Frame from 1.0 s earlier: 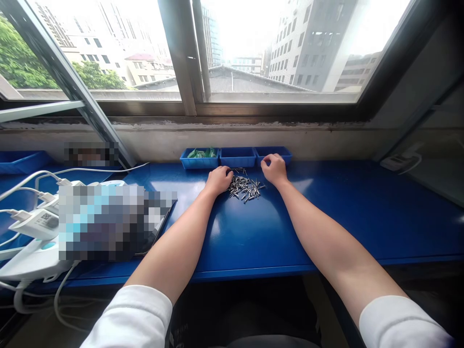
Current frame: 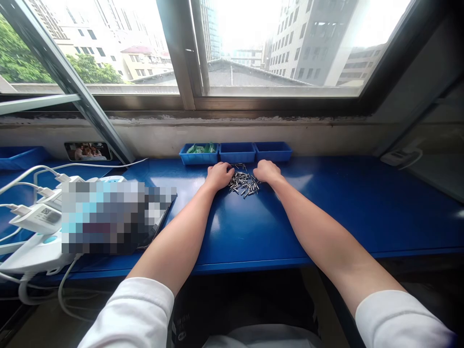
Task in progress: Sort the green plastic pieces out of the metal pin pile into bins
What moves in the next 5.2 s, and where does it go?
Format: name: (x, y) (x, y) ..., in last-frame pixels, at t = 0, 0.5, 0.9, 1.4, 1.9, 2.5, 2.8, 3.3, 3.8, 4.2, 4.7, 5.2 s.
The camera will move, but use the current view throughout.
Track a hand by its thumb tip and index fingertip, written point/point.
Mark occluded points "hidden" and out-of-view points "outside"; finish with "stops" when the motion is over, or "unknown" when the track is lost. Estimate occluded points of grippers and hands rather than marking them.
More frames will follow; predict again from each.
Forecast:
pile of metal pins: (244, 183) (244, 183) (244, 183) (244, 183) (244, 183) (244, 183) (244, 183) (244, 183) (246, 181) (248, 179) (242, 177) (240, 172)
right hand: (257, 173)/(258, 174) (255, 175)/(256, 175) (251, 159)/(251, 162) (246, 157)/(248, 162) (248, 161)/(245, 162) (263, 158)/(264, 146) (262, 160)/(270, 146) (259, 164)/(259, 167) (250, 173)/(253, 177) (249, 168)/(252, 172) (244, 190)/(244, 163) (235, 181)/(240, 164)

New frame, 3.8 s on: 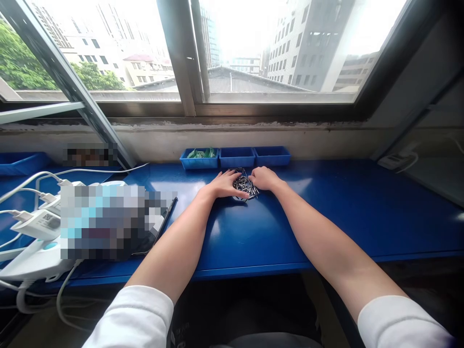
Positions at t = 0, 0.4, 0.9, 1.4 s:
pile of metal pins: (246, 186) (248, 183) (242, 181) (240, 177)
left hand: (246, 195)/(242, 173) (252, 194)/(246, 174) (237, 169)/(234, 169) (246, 182)/(241, 171)
right hand: (250, 177)/(253, 181) (249, 172)/(252, 176) (244, 194)/(243, 168) (235, 185)/(239, 169)

